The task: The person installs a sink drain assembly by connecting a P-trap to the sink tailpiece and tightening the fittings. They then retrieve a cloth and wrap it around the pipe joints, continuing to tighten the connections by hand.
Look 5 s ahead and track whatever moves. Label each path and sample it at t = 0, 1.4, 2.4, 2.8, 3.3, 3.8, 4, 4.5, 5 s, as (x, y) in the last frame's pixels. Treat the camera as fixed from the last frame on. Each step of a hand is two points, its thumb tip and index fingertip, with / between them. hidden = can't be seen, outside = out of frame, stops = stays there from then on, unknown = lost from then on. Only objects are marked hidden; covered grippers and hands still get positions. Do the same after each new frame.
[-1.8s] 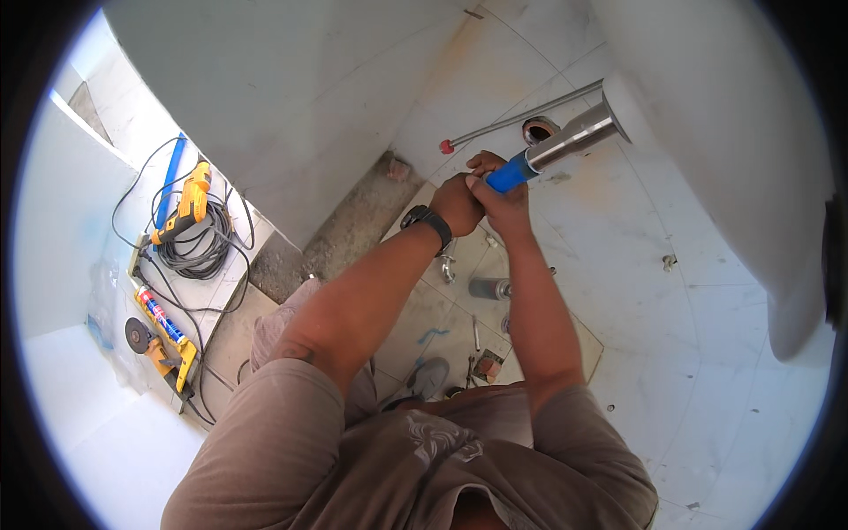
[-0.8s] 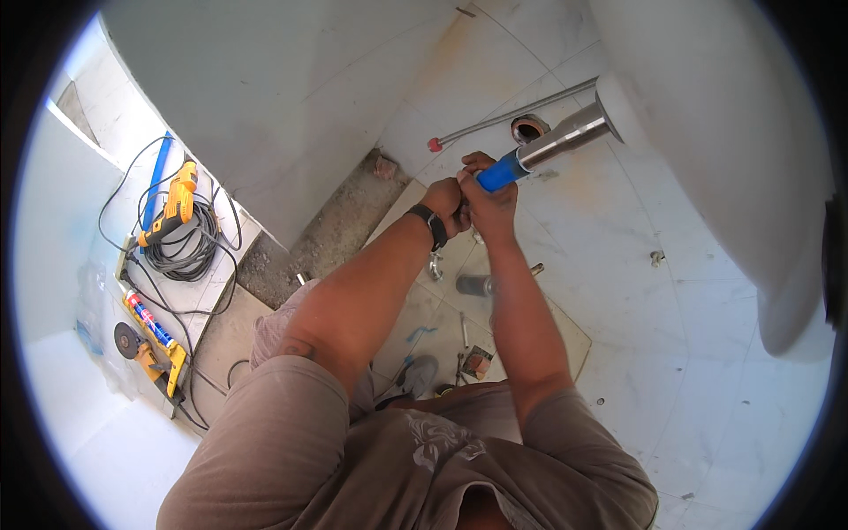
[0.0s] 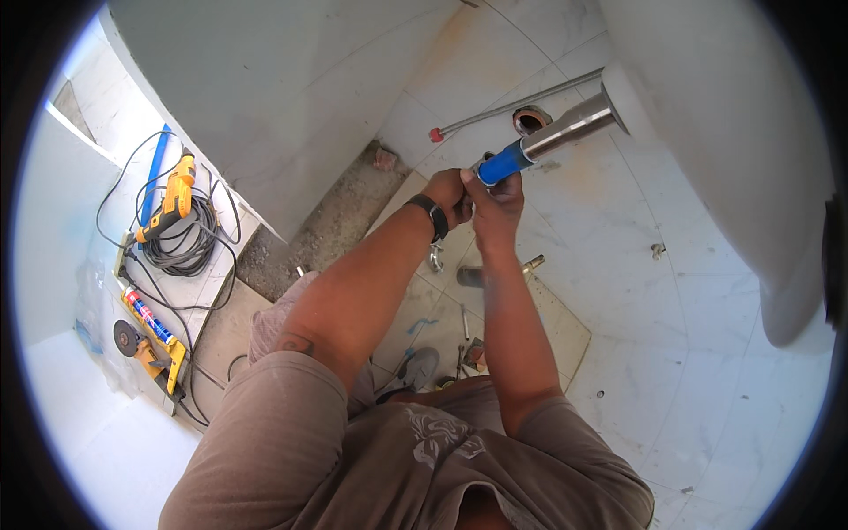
right hand: (467, 172)/(485, 164) (466, 179)/(487, 167) (465, 175)/(471, 153) (460, 165)/(472, 156) (461, 159)/(469, 158) (455, 161)/(468, 157) (460, 166)/(471, 152) (460, 159)/(471, 159) (461, 160)/(469, 163)

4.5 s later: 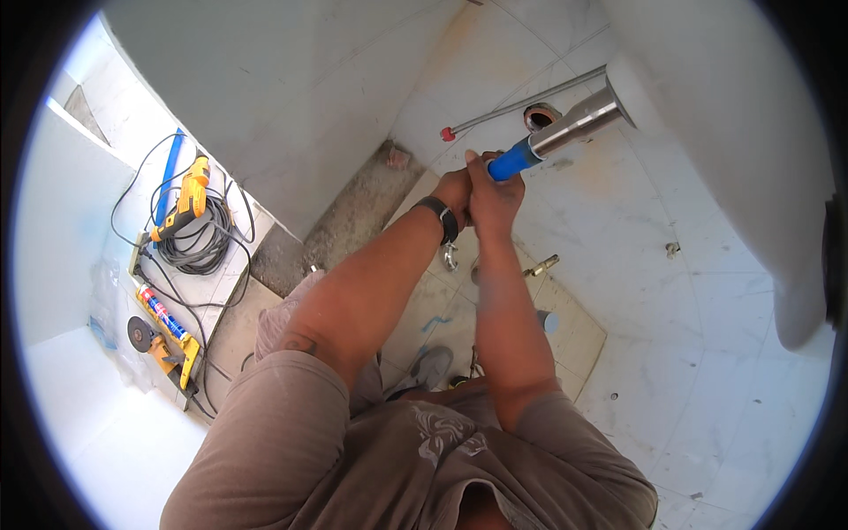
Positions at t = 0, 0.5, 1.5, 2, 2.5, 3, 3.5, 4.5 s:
chrome U-bend trap pipe: hidden hidden hidden (481, 174) (485, 176) (482, 175) (487, 187) (486, 194)
chrome elbow pipe with flange: (449, 256) (449, 256) (449, 256) (449, 256) (449, 256) (449, 256) (449, 256) (494, 193)
left hand: (479, 168)/(485, 177) (478, 162)/(488, 172) (476, 168)/(484, 179) (475, 172)/(481, 181) (475, 161)/(487, 176) (459, 180)/(458, 173) (458, 196)/(446, 173) (442, 242)/(439, 204)
right hand: (471, 157)/(483, 158) (472, 158)/(480, 161) (469, 167)/(477, 157) (471, 174)/(474, 150) (467, 167)/(488, 162) (465, 227)/(475, 217) (447, 279)/(448, 281) (483, 221)/(492, 215)

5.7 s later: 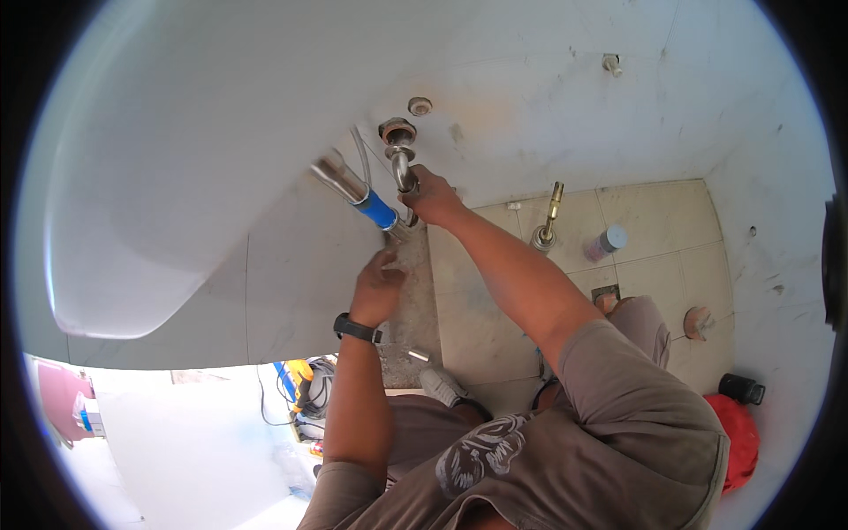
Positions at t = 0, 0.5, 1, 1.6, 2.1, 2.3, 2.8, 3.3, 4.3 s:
left hand: (401, 266)/(390, 248) (377, 177)/(379, 179) (394, 169)/(393, 174) (396, 168)/(395, 173) (396, 157)/(393, 168) stops
right hand: (400, 197)/(408, 179) (398, 202)/(397, 181) (390, 207)/(399, 183) (398, 204)/(397, 183) (395, 205)/(401, 184) (396, 206)/(403, 184) (396, 201)/(403, 184) (395, 205)/(405, 188) (389, 209)/(393, 198)

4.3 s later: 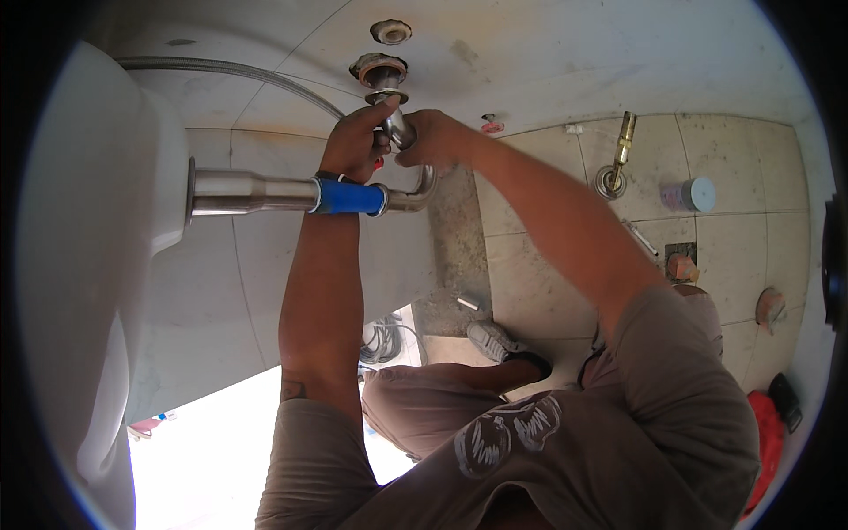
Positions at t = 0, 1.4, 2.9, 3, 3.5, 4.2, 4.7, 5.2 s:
chrome U-bend trap pipe: (421, 197) (421, 197) (432, 171) (440, 166) (436, 168) (436, 165) stops
chrome elbow pipe with flange: (394, 119) (389, 112) (399, 91) (406, 80) (405, 79) (399, 93) (399, 130) (397, 124)
left hand: (393, 98)/(395, 114) (389, 99)/(386, 123) (454, 167)/(436, 156) (460, 169)/(443, 158) (451, 171)/(445, 171) (452, 169)/(447, 164) stops
right hand: (399, 164)/(407, 144) (384, 140)/(407, 120) (403, 106)/(442, 79) (412, 104)/(448, 78) (418, 103)/(443, 77) (410, 106)/(440, 79) (393, 89)/(413, 96) (420, 61)/(418, 71)

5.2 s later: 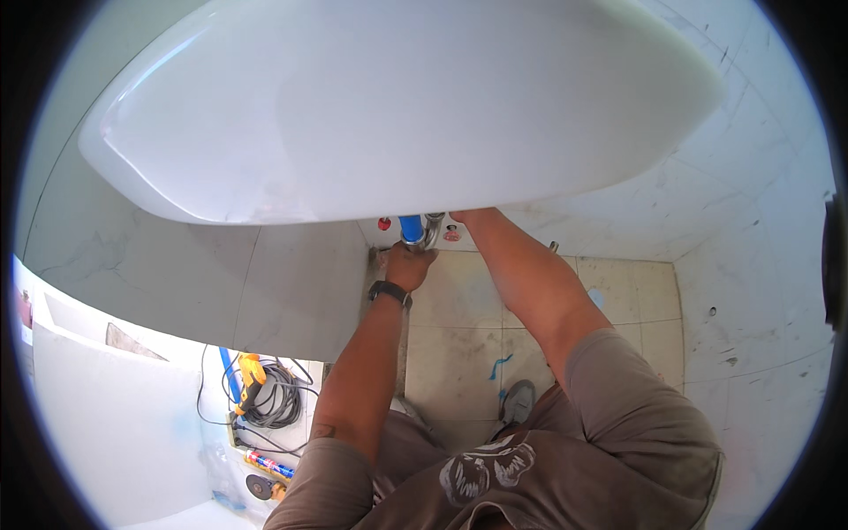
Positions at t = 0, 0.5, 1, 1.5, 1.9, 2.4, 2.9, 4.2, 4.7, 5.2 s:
chrome U-bend trap pipe: (428, 238) (424, 241) (415, 248) (390, 259) (391, 259) (405, 254) stops
left hand: (435, 252)/(422, 247) (435, 248)/(426, 240) (419, 235)/(408, 232) (406, 206)/(397, 217) (402, 206)/(397, 218) (420, 247)/(400, 229) (420, 256)/(407, 240) (415, 258)/(408, 251) stops
right hand: (440, 167)/(433, 173) (433, 168)/(430, 178) (416, 240)/(406, 238) (398, 226)/(398, 227) (398, 228)/(404, 231) (401, 220)/(412, 216) (402, 223)/(410, 213) (402, 230)/(407, 215) (400, 228)/(408, 212) (404, 223)/(409, 212)

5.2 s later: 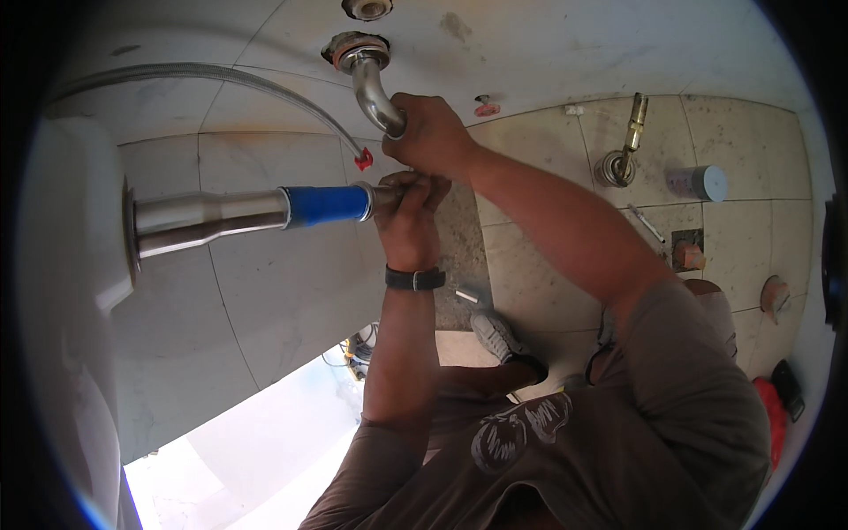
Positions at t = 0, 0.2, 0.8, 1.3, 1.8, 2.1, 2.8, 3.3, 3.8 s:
chrome U-bend trap pipe: (391, 196) (391, 194) (410, 190) stops
left hand: (420, 184)/(409, 176) (424, 185)/(415, 174) (344, 99)/(380, 93) (361, 66)/(382, 74) (363, 63)/(378, 69) stops

